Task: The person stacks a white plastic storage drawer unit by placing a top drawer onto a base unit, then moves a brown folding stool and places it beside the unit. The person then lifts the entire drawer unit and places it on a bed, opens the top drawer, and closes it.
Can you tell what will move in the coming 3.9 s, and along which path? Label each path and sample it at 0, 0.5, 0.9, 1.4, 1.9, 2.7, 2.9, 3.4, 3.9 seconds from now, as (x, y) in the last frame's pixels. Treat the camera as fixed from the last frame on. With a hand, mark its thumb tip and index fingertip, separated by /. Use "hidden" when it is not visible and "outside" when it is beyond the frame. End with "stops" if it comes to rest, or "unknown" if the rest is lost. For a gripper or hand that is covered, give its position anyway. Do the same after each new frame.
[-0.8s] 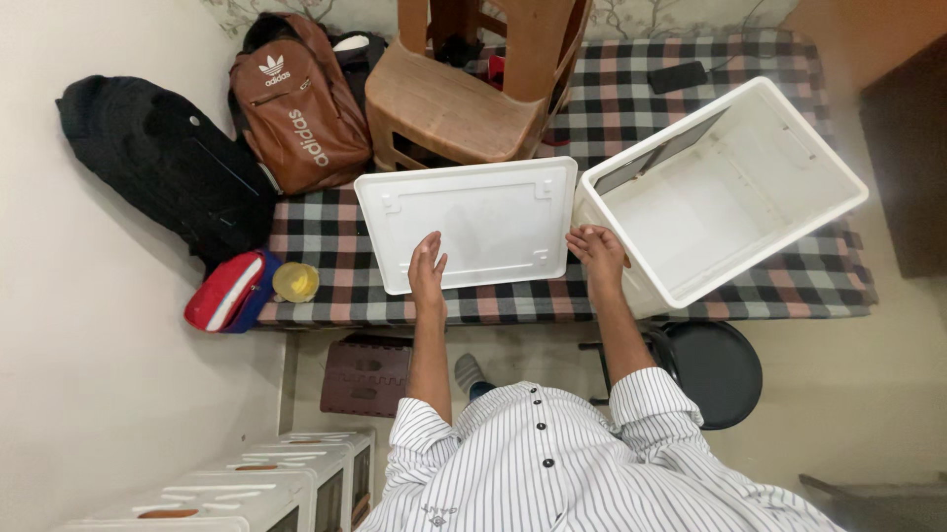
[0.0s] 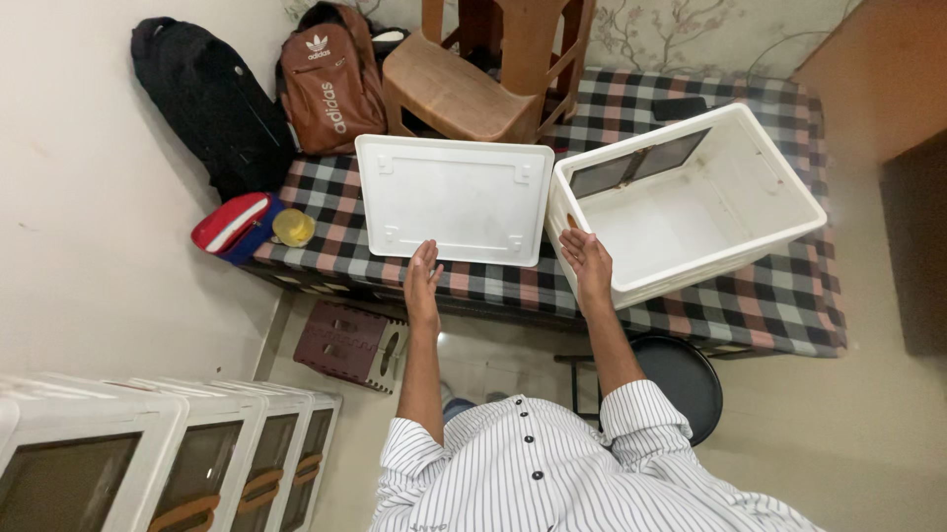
left hand: (416, 258)/(426, 241) (404, 328)/(415, 305) (355, 425)/(367, 389) outside/(286, 494) outside outside outside outside outside
right hand: (594, 233)/(573, 228) (593, 291)/(569, 281) (543, 354)/(521, 341) (449, 400)/(431, 389) (409, 433)/(394, 428) outside outside outside outside

